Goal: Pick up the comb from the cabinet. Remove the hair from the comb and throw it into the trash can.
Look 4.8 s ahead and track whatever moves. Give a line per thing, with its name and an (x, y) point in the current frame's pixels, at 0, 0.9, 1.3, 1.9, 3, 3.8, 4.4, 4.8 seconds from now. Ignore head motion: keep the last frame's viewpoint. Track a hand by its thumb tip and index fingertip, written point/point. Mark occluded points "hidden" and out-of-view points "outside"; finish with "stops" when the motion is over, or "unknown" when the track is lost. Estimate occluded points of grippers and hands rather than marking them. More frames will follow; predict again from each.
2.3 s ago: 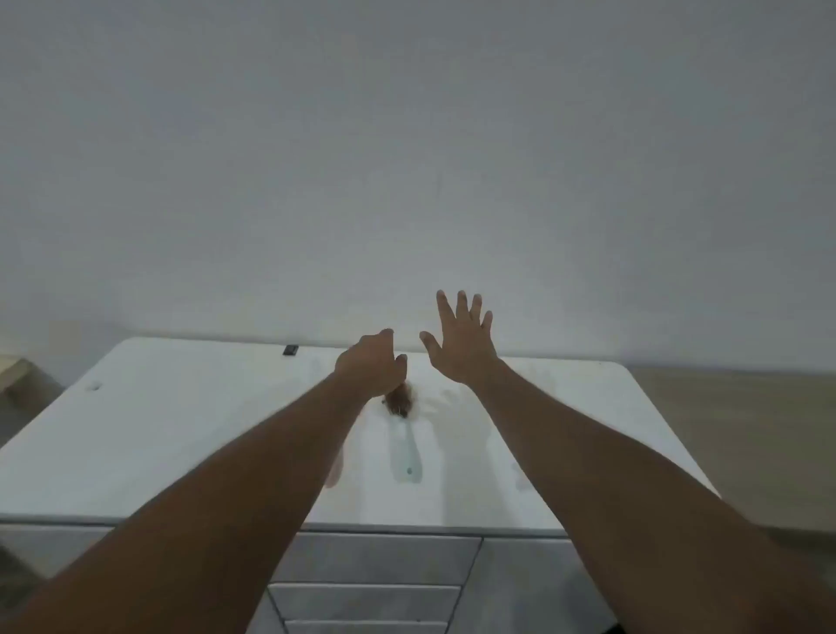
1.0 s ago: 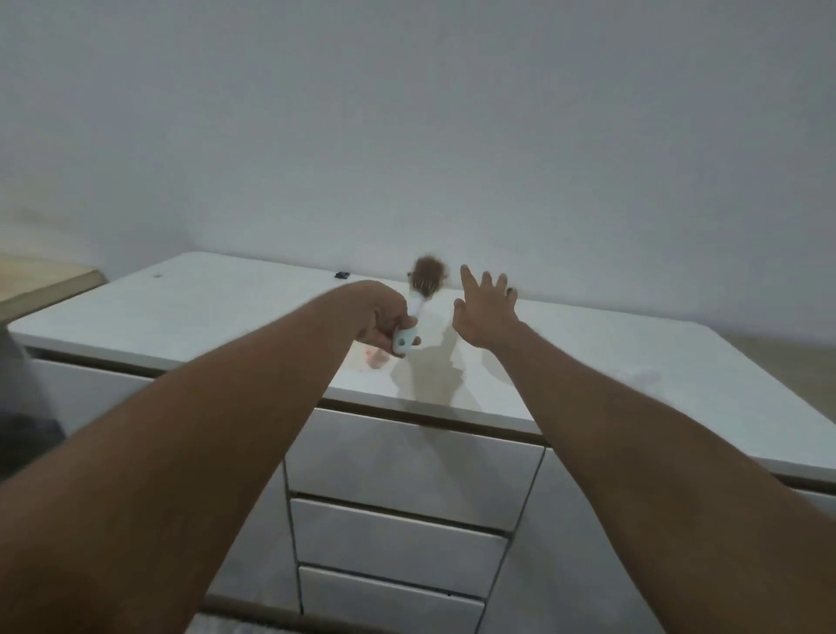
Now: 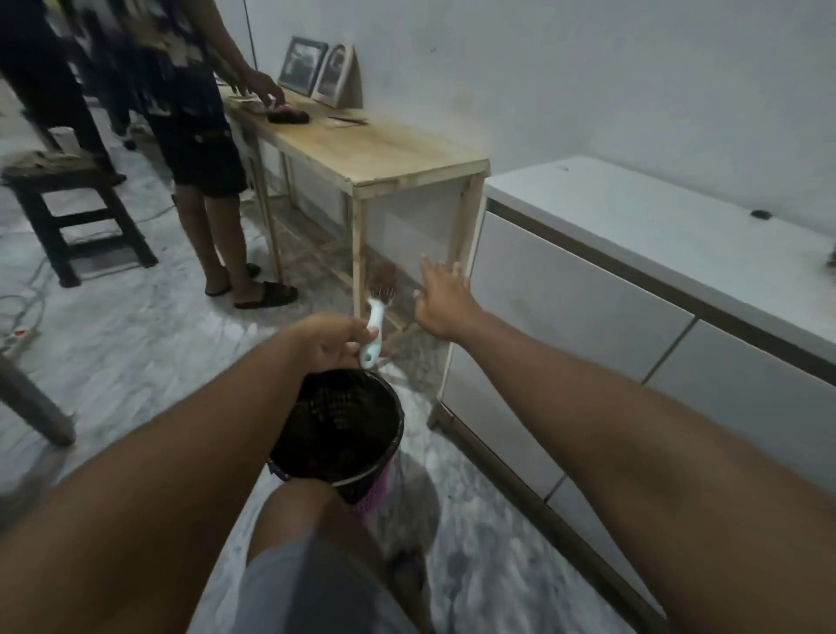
mint green hairbrush: (378, 314) (383, 378) (332, 404) (329, 427) (324, 428) (324, 424) (303, 438) (317, 433)
left hand: (376, 337)/(380, 337) (383, 405)/(385, 400) (333, 429)/(340, 419) (330, 441)/(339, 442) (321, 445)/(329, 447) (319, 442)/(326, 445) (303, 455)/(311, 455) (312, 453)/(320, 451)
right hand: (418, 292)/(427, 257) (400, 343)/(394, 329) (347, 375)/(345, 373) (360, 382)/(356, 383) (362, 362)/(356, 378) (341, 370)/(353, 362) (375, 349)/(370, 351) (325, 400)/(332, 392)

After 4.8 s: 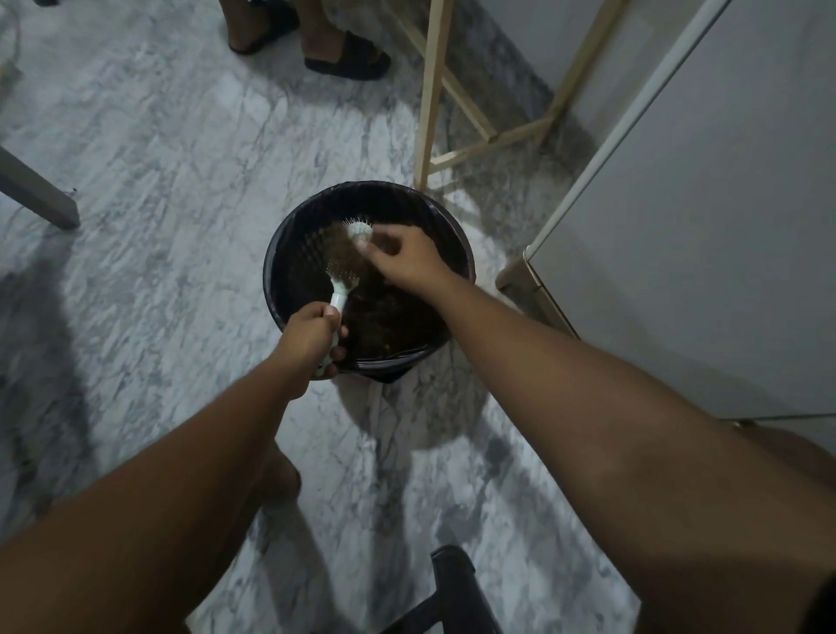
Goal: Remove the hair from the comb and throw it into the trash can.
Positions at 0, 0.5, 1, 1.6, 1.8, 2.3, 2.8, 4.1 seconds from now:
mint green hairbrush: (340, 294) (315, 305) (352, 287) (335, 287) (340, 280) (356, 289) (337, 293) (349, 289)
left hand: (333, 320)/(344, 321) (315, 322)/(326, 330) (348, 314)/(359, 316) (333, 298)/(348, 310) (339, 298)/(351, 303) (351, 311)/(363, 313) (334, 318)/(344, 317) (349, 304)/(359, 307)
right hand: (357, 243)/(372, 228) (458, 124)/(446, 138) (365, 254)/(386, 247) (448, 154)/(434, 160) (424, 236)/(430, 228) (378, 235)/(379, 235) (412, 246)/(422, 227) (360, 244)/(383, 216)

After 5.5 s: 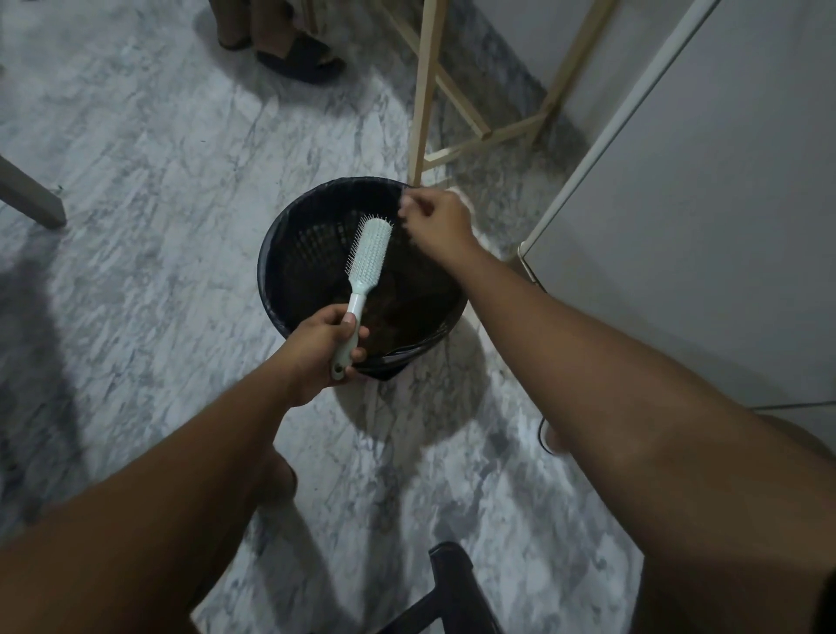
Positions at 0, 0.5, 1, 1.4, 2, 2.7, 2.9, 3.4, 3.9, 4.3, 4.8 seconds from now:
mint green hairbrush: (359, 295) (363, 286) (358, 280) (346, 285) (361, 272) (375, 287) (372, 289) (363, 292) (362, 287) (356, 289) (365, 290)
left hand: (356, 318)/(367, 313) (360, 307)/(371, 304) (359, 301)/(365, 299) (345, 305)/(355, 305) (358, 292)/(370, 290) (369, 312)/(383, 302) (365, 315)/(380, 306) stops
right hand: (400, 205)/(403, 198) (390, 201)/(393, 208) (364, 256)/(381, 240) (411, 224)/(400, 226) (381, 232)/(385, 268) (388, 186)/(389, 209) (423, 180)/(406, 197) (377, 250)/(383, 249) (378, 261)/(378, 258) (371, 273)/(381, 255) (377, 233)/(385, 225)

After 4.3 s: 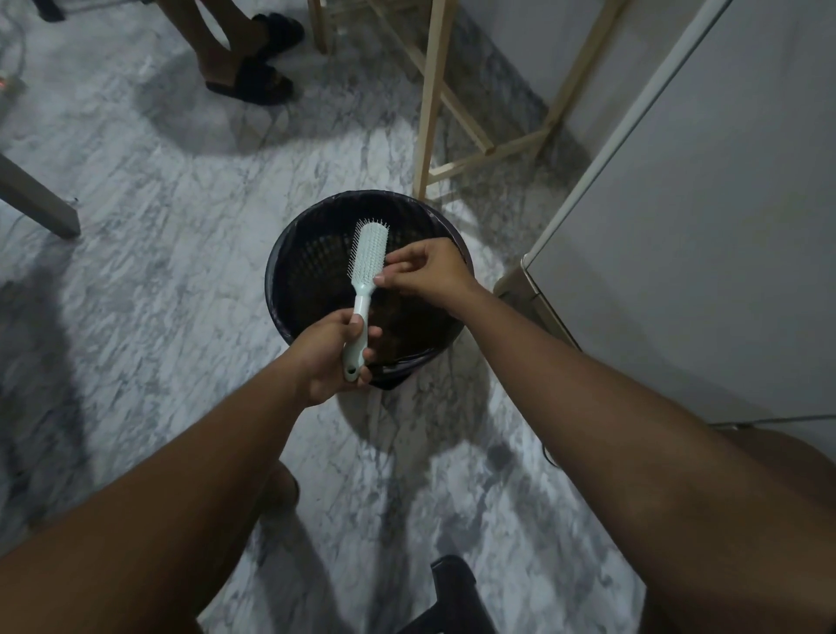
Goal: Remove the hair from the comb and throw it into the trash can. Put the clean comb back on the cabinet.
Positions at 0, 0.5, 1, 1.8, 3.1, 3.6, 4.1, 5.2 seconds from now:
mint green hairbrush: (362, 299) (370, 300) (369, 307) (357, 283) (361, 289) (351, 296) (353, 308) hidden
left hand: (362, 321)/(374, 315) (367, 322)/(380, 317) (361, 327)/(373, 318) (348, 309)/(368, 303) (348, 314)/(367, 307) (341, 322)/(362, 319) (350, 331)/(361, 330) unknown
right hand: (376, 284)/(387, 266) (383, 244)/(391, 237) (362, 249)/(385, 233) (392, 234)/(392, 232) (391, 258)/(398, 228) (414, 224)/(405, 236) (385, 299)/(398, 259) unknown

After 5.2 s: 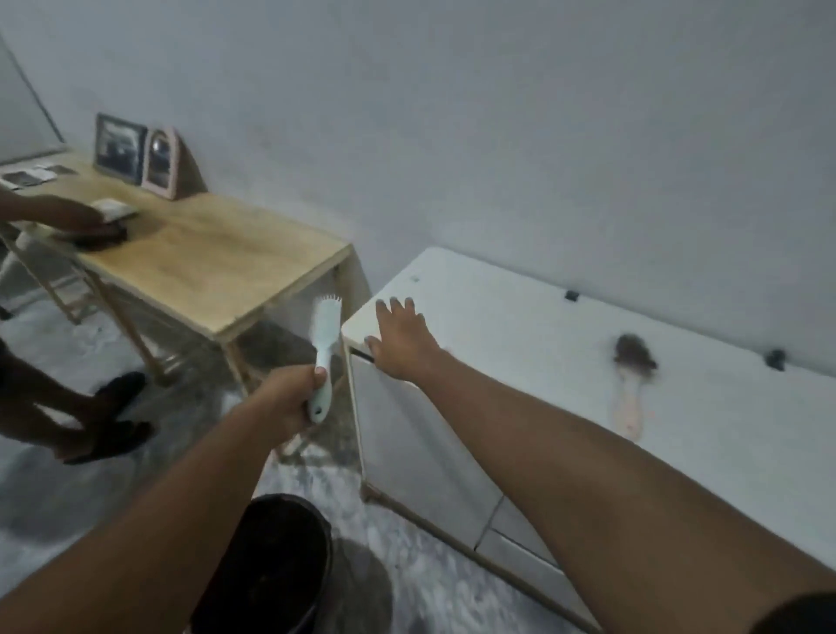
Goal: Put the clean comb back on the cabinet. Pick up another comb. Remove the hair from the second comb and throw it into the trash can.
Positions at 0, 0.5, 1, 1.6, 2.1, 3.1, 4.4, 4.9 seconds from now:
mint green hairbrush: (323, 357) (629, 360) (721, 412) (716, 417) (710, 414) (711, 418) hidden hidden
pink hairbrush: (631, 386) (631, 386) (631, 386) (631, 386) (631, 386) (617, 363) (239, 587) (255, 599)
left hand: (324, 378)/(330, 383) (637, 379)/(634, 380) (712, 417)/(719, 420) (709, 428)/(692, 416) (715, 405)/(688, 401) (625, 373)/(627, 372) (240, 601)/(243, 595) (256, 617)/(260, 606)
right hand: (372, 337)/(385, 303) (700, 358)/(714, 330) (771, 409)/(765, 378) (762, 406)/(758, 373) (745, 400)/(738, 367) (665, 382)/(664, 350) (262, 547)/(254, 514) (267, 567)/(264, 548)

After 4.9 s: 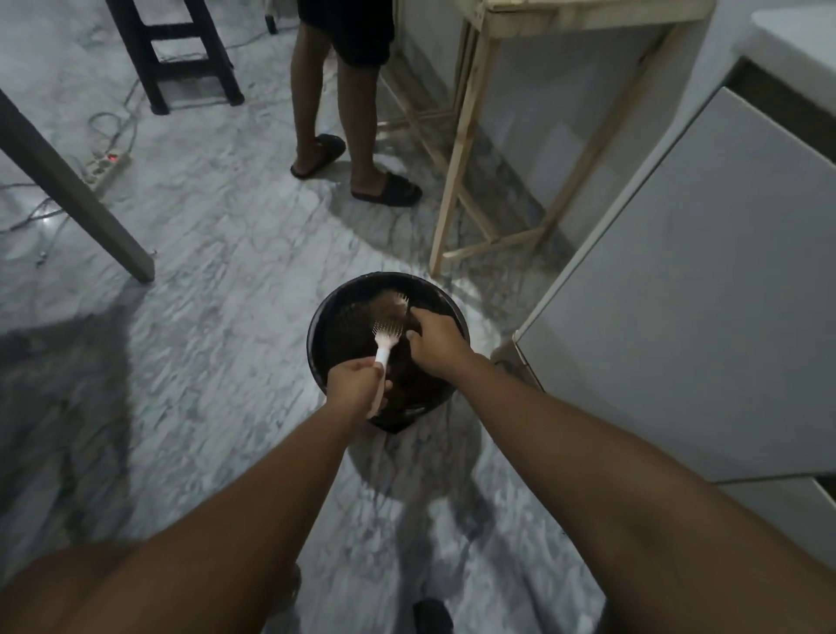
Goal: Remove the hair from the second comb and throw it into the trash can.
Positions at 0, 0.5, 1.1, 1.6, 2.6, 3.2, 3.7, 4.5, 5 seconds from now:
pink hairbrush: (383, 354) (378, 352) (380, 355) (385, 347) (359, 362) (364, 365) (362, 364) (373, 363) (369, 361)
left hand: (379, 370)/(385, 364) (375, 362)/(381, 359) (376, 364)/(388, 368) (381, 359)/(388, 356) (356, 376)/(368, 375) (360, 374)/(370, 373) (363, 378)/(376, 375) (366, 373)/(376, 371) (365, 377)/(374, 368)
right hand: (410, 332)/(412, 313) (401, 325)/(402, 319) (456, 309)/(452, 309) (409, 307)/(423, 298) (428, 354)/(436, 358) (405, 325)/(403, 341) (459, 306)/(447, 314) (402, 316)/(401, 318) (429, 338)/(440, 328)

